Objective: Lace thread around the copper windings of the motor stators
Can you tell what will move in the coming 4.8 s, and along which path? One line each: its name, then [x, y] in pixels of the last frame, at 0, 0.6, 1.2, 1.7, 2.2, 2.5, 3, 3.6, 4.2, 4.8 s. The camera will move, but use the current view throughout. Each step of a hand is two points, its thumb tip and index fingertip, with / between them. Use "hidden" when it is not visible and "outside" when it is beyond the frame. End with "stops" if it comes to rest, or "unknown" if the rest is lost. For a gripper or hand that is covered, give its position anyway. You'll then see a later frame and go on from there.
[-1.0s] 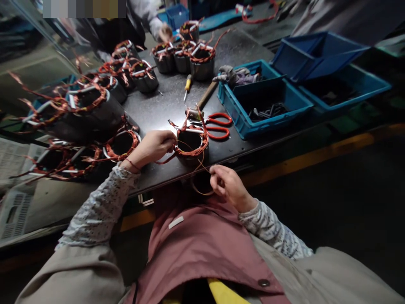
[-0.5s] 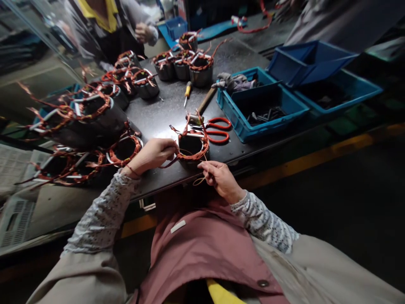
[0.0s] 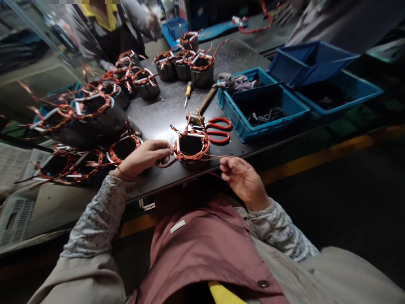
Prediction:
motor stator with copper windings: [192, 149] [191, 146] [190, 149] [194, 151] [195, 148] [198, 148] stops
thin lacing thread: [214, 157] [213, 172] [201, 167] [197, 223] [207, 169] [208, 167] [213, 165] [212, 165] [213, 171] [215, 170]
left hand: [177, 151]/[172, 156] [211, 166]/[209, 170] [193, 167]/[195, 159] [200, 163]/[199, 159] [189, 163]/[193, 155] [201, 166]/[204, 154] [196, 152]/[203, 148] [192, 147]/[200, 146] stops
right hand: [228, 162]/[227, 166] [219, 188]/[222, 190] [209, 181]/[203, 186] outside [214, 184]/[209, 186] [208, 175]/[207, 184] [221, 174]/[217, 180] [218, 174]/[218, 185] [223, 176]/[224, 186] [224, 172]/[223, 180]

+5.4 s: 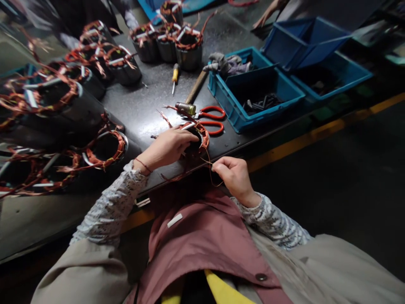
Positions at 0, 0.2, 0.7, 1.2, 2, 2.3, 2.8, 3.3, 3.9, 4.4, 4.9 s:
motor stator with copper windings: [194, 141] [193, 142] [194, 142] [193, 137] [188, 146] [187, 149] [191, 141] [196, 145] [191, 138] [188, 141] [196, 142]
thin lacing thread: [209, 165] [206, 157] [209, 161] [217, 157] [210, 163] [207, 166] [200, 186] [200, 162] [212, 164] [222, 165] [231, 166]
left hand: [188, 142]/[199, 142] [191, 148]/[196, 154] [189, 141]/[188, 147] [217, 158]/[219, 166] unknown
right hand: [214, 165]/[213, 173] [204, 163]/[204, 172] [215, 164]/[213, 154] [212, 180]/[206, 184] [204, 156]/[213, 170] [216, 171]/[215, 178] [221, 213]/[231, 229] [211, 159]/[198, 145] [201, 153]/[193, 146] [203, 150]/[195, 144] [225, 186]/[214, 182]

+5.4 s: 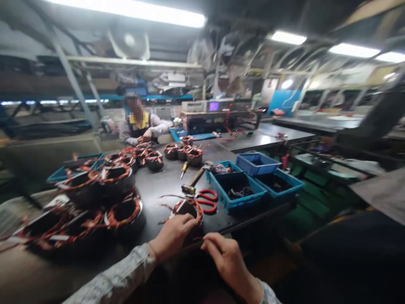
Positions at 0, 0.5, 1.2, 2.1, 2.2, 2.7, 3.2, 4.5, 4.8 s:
thin lacing thread: [197, 242] [204, 232] [197, 234] [197, 228] [196, 228] [200, 227] [201, 227] [202, 230] [199, 230]
left hand: [189, 232]/[198, 229] [188, 225]/[195, 225] [188, 226]/[196, 216] [191, 225]/[198, 219] [191, 219]/[199, 220] [190, 213]/[190, 220] [203, 215]/[202, 220] [198, 229]/[196, 239] [194, 231]/[195, 241]
right hand: [207, 243]/[201, 247] [211, 244]/[210, 254] [201, 234]/[202, 242] [199, 228]/[198, 236] [198, 230]/[196, 238] [204, 240]/[199, 230] [204, 249]/[198, 249] [199, 219]/[203, 234] [199, 221]/[197, 233]

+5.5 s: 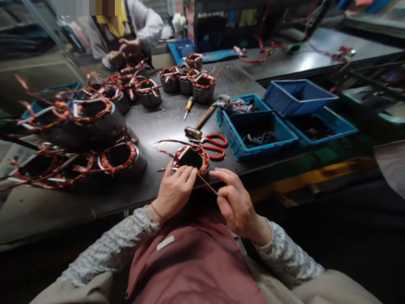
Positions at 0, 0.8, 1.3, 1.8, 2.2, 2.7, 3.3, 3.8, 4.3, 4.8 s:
motor stator with copper windings: [192, 163] [193, 163] [194, 163] [190, 166] [192, 166] [194, 165] [193, 166] [200, 166] stops
thin lacing thread: [208, 184] hidden hidden hidden [203, 184] [192, 185] [205, 191] [204, 196] [207, 189] [203, 195]
right hand: [219, 200]/[217, 205] [186, 193]/[191, 191] [192, 180]/[199, 166] [191, 188]/[188, 184] [210, 178]/[205, 181] [193, 189]/[194, 202] [228, 193]/[218, 188] [202, 200]/[200, 208] [217, 190]/[214, 193] [208, 196]/[208, 204]

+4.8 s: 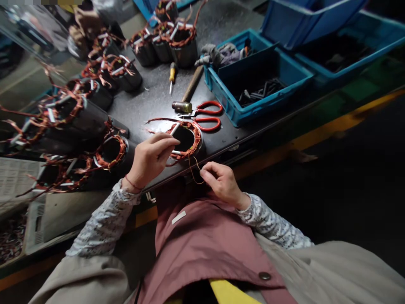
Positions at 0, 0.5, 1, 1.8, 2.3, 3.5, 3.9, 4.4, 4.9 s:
thin lacing thread: [196, 171] [191, 166] [191, 165] [189, 163] [191, 159] [190, 151] [190, 153] [195, 160] [194, 154]
left hand: [174, 145]/[181, 145] [183, 144]/[191, 141] [184, 145]/[190, 144] [183, 148]/[184, 152] [186, 147]/[185, 152] [188, 157]/[190, 161] [184, 156]/[188, 157] [190, 156]/[191, 151] [188, 156]/[188, 153]
right hand: [200, 171]/[203, 178] [192, 156]/[196, 163] [193, 164]/[193, 166] [185, 163]/[187, 163] [195, 164]/[194, 166] [193, 157]/[184, 151] [194, 156]/[189, 158] [197, 163]/[194, 167] [192, 154]/[191, 160]

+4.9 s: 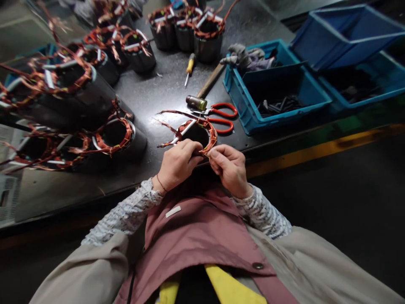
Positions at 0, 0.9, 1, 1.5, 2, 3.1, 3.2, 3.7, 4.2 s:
thin lacing thread: [206, 155] [193, 180] [205, 174] [194, 152] [185, 163] [184, 163] [184, 160] [184, 157] [182, 155]
red-handled scissors: [218, 117] [218, 117] [218, 117] [218, 117] [218, 117] [249, 156] [253, 161] [218, 170] [219, 173]
left hand: [200, 155]/[201, 151] [197, 153]/[195, 149] [196, 151]/[195, 149] [194, 151]/[194, 148] [180, 153]/[184, 146] [183, 160]/[187, 161] [183, 160]/[186, 163] [180, 159]/[185, 163] [180, 161]/[183, 168]
right hand: [211, 155]/[207, 161] [224, 183]/[216, 182] [227, 163]/[217, 163] [200, 168]/[197, 172] [204, 177]/[193, 176] unknown

